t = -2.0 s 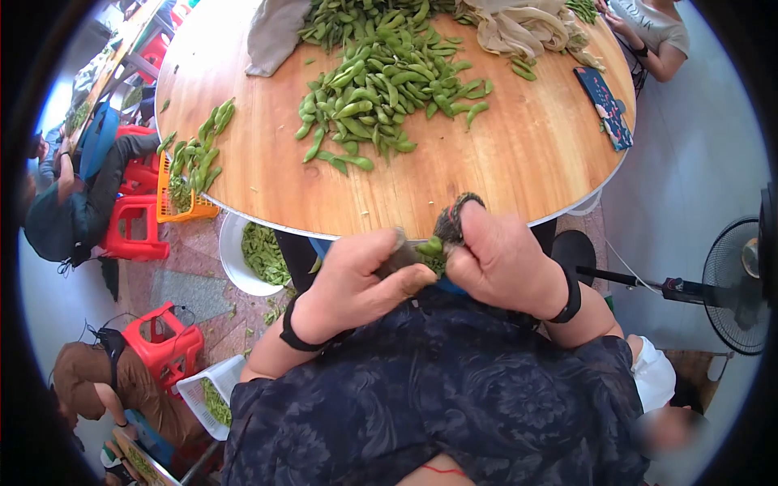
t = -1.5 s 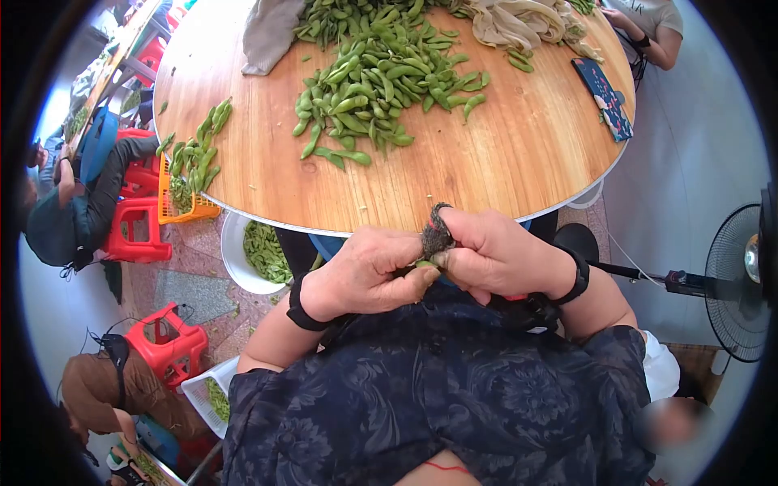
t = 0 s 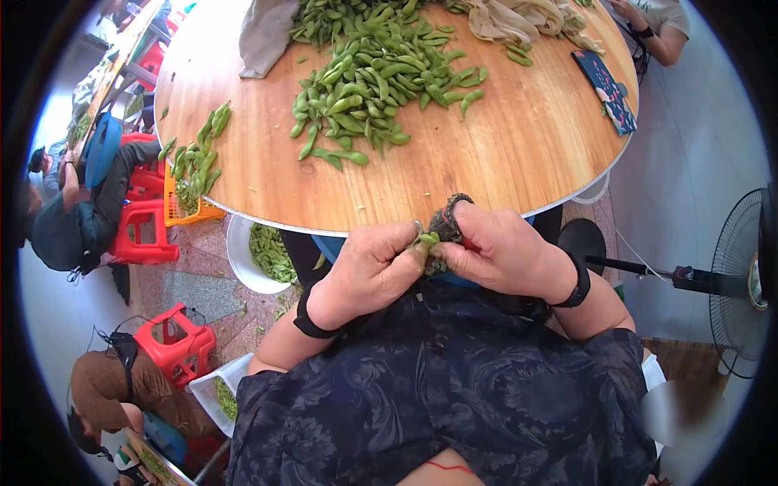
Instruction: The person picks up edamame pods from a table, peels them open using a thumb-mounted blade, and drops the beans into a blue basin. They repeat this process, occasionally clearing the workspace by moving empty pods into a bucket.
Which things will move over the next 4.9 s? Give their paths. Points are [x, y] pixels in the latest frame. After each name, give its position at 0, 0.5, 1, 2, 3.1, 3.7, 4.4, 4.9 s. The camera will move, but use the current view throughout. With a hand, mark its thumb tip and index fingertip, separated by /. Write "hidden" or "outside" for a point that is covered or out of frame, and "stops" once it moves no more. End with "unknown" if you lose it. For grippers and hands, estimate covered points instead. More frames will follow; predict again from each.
small red-handled knife: [500, 278] [502, 265] [489, 289] [467, 298] hidden hidden hidden [439, 251]
green edamame pod: [427, 244] [462, 211] [438, 247] [424, 256] hidden hidden hidden hidden
green edamame pod: [327, 158] [327, 158] [327, 158] [327, 158] [345, 167] [385, 222] [400, 250] [418, 262]
left hand: [414, 251]/[410, 263] [425, 258]/[438, 261] [451, 261]/[438, 263] [416, 258]/[431, 272] [235, 284]/[212, 264] [373, 231]/[386, 244] [379, 247]/[393, 265] [399, 269]/[393, 266]
right hand: [445, 247]/[462, 236] [468, 208]/[462, 219] [452, 250]/[455, 252] [434, 262]/[431, 262] [364, 168]/[348, 141] [411, 224]/[400, 211] [410, 257]/[403, 239] [418, 275]/[413, 253]

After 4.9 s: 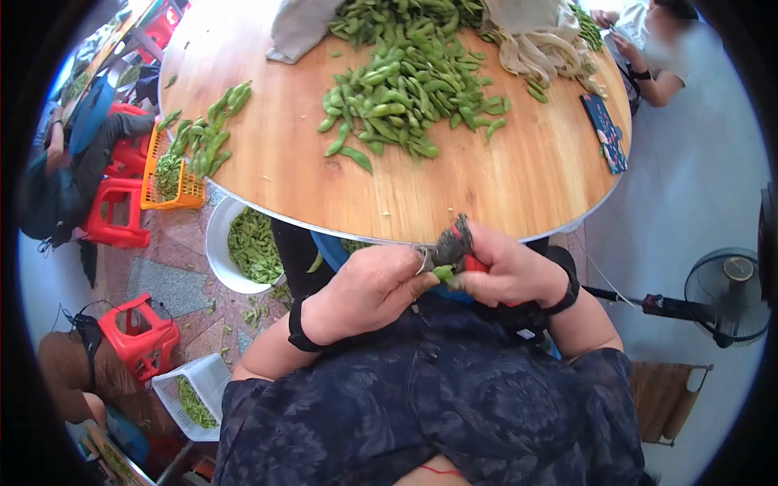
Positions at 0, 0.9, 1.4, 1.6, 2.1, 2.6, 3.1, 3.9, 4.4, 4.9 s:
small red-handled knife: [472, 264] [398, 180] [426, 202] [438, 210] [464, 232] [461, 254] hidden hidden [471, 263] hidden
curved green edamame pod: [357, 158] [380, 191] [399, 213] [406, 222] [424, 244] [426, 252] [433, 265] [445, 268] [445, 257] [444, 289]
left hand: [425, 279]/[420, 275] [347, 249]/[366, 242] [211, 261]/[211, 248] [242, 256]/[266, 245] [407, 250]/[419, 254] [428, 258]/[432, 258] [432, 264]/[428, 264] [447, 282]/[444, 287] [439, 270]/[425, 282] [436, 276]/[444, 296]
right hand: [451, 285]/[445, 264] [382, 187]/[380, 165] [338, 154]/[327, 144] [336, 153]/[326, 142] [457, 233]/[440, 215] [449, 263]/[444, 244] [452, 274]/[450, 248] [475, 267]/[474, 248] [463, 274]/[466, 258] [450, 292]/[451, 271]

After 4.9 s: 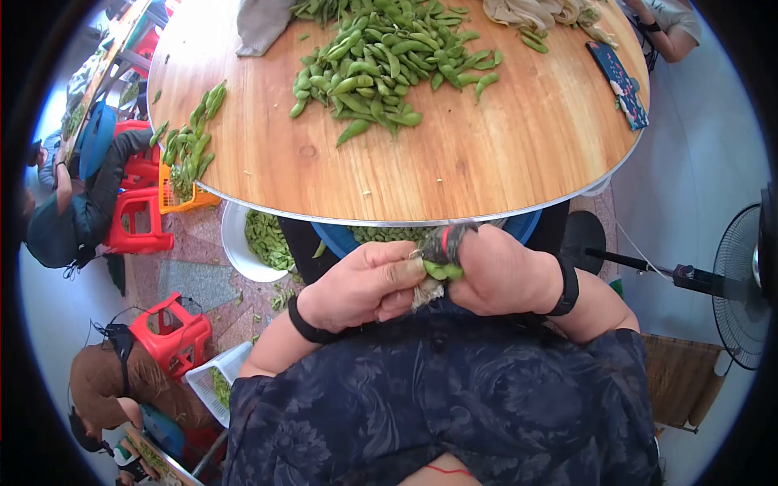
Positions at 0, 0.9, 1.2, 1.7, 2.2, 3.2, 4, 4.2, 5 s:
green edamame pod: hidden [406, 118] [408, 150] [410, 210] [433, 237] [435, 267] hidden hidden hidden
slim green edamame pod: [485, 84] [485, 84] [485, 84] [485, 84] [485, 84] [485, 84] [466, 120] [460, 132] [437, 219]
left hand: [416, 260]/[429, 281] [227, 269]/[210, 248] [305, 248]/[327, 240] [400, 216]/[416, 237] [424, 245]/[409, 252] [419, 249]/[427, 279] [239, 261]/[229, 249] [255, 253]/[263, 234] [427, 237]/[410, 245]
right hand: [440, 275]/[437, 252] [422, 129]/[423, 101] [422, 163]/[414, 137] [456, 218]/[440, 191] [443, 239]/[440, 219] [455, 268]/[443, 249] [497, 84]/[501, 65] [490, 138]/[482, 109] [455, 228]/[446, 219]

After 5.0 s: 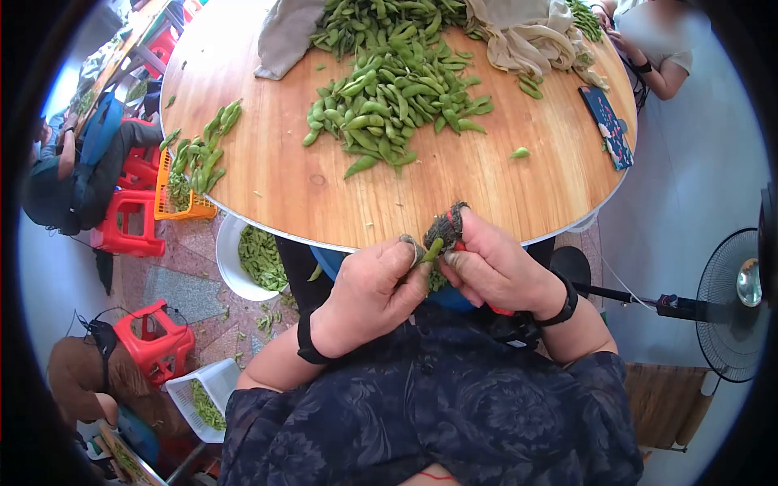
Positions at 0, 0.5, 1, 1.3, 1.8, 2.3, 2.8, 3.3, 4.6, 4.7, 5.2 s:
small red-handled knife: [479, 279] [481, 311] [471, 315] [472, 302] hidden hidden hidden hidden hidden hidden [449, 297]
slim green edamame pod: [433, 252] [432, 273] [422, 267] [426, 280] [426, 277] [469, 255] [327, 256] hidden hidden hidden hidden
short green edamame pod: [519, 153] [519, 153] [519, 153] [519, 153] [519, 153] [519, 153] [521, 154] hidden [446, 283] [444, 279] [424, 309]
left hand: [423, 266]/[408, 273] [420, 276]/[423, 293] [425, 276]/[409, 282] [420, 268]/[428, 291] [422, 276]/[437, 278] [440, 279]/[454, 250] [326, 267]/[329, 245] [407, 264]/[416, 283] [432, 284]/[427, 284] [431, 278]/[427, 275] [413, 315]/[412, 317]
right hand: [450, 260]/[442, 251] [441, 267]/[428, 270] [439, 268]/[429, 271] [443, 276]/[439, 274] [446, 278]/[458, 268] [489, 252]/[489, 249] [539, 150]/[544, 135] [438, 284]/[427, 270] [461, 286]/[452, 273] [455, 287]/[453, 271] [429, 312]/[428, 292]

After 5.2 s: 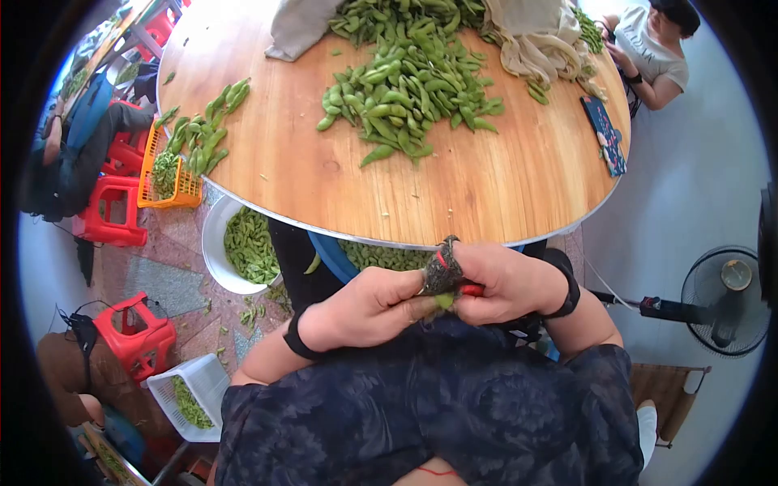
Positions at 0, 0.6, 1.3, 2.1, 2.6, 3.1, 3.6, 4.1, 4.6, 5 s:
small red-handled knife: [470, 289] hidden hidden [460, 252] [466, 256] [471, 260] [476, 263] [506, 199] [527, 144] [510, 178]
short green edamame pod: [444, 301] [262, 241] hidden hidden hidden hidden hidden hidden hidden hidden
plump green edamame pod: [378, 154] [377, 156] [397, 200] [420, 250] [431, 264] [429, 275] [442, 272] hidden hidden hidden
left hand: [433, 308]/[430, 309] [269, 283]/[259, 261] [400, 250]/[420, 282] [422, 262]/[426, 253] [424, 280]/[420, 273] [426, 282]/[430, 285] [432, 278]/[434, 270] [219, 264]/[199, 237] [415, 264]/[423, 248] [434, 222]/[449, 200]
right hand: [450, 304]/[450, 284] [412, 183]/[410, 169] [420, 292]/[413, 253] [452, 259]/[445, 240] [441, 271]/[444, 252] [443, 281]/[435, 260] [452, 275]/[454, 253] [517, 106]/[516, 96] [515, 147]/[513, 125] [456, 238]/[456, 201]

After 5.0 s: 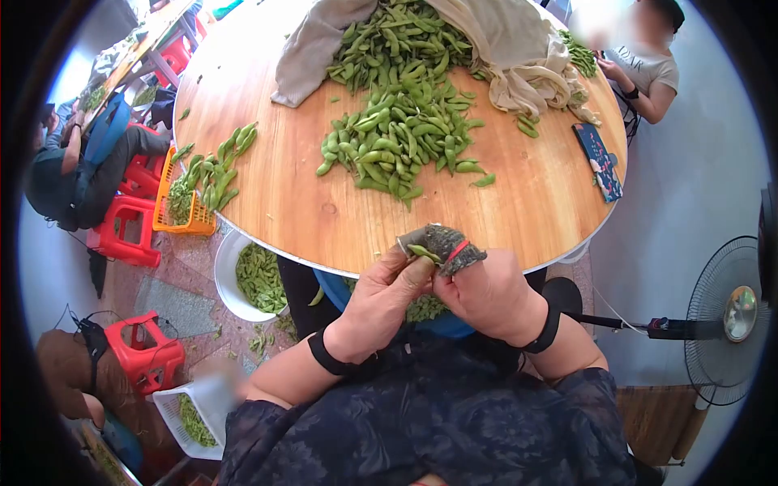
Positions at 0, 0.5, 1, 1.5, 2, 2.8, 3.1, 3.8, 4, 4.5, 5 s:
small red-handled knife: [492, 215] [461, 268] [468, 293] [475, 319] [469, 336] [471, 310] [472, 301] [466, 294] [465, 292] [461, 287] hidden
green edamame pod: [423, 253] [427, 268] [433, 283] [433, 285] [426, 294] [426, 303] [439, 298] hidden hidden hidden hidden
small green edamame pod: [484, 181] [484, 181] [484, 181] [484, 181] [484, 181] [484, 181] [484, 181] [485, 178] [474, 204] [433, 290] hidden
left hand: [417, 260]/[433, 239] [421, 279]/[431, 281] [430, 292]/[416, 288] [430, 300]/[412, 290] [419, 287]/[418, 305] [416, 309]/[437, 298] [431, 306]/[446, 292] [239, 292]/[226, 271] [334, 291]/[355, 287] [426, 297]/[427, 299] [428, 299]/[419, 301]
right hand: [437, 274]/[434, 241] [456, 276]/[455, 257] [446, 289]/[445, 271] [444, 282]/[435, 281] [447, 289]/[441, 287] [442, 303]/[448, 292] [455, 296]/[465, 288] [496, 182]/[497, 165] [477, 225]/[469, 200] [453, 293]/[450, 274] [445, 303]/[451, 280]

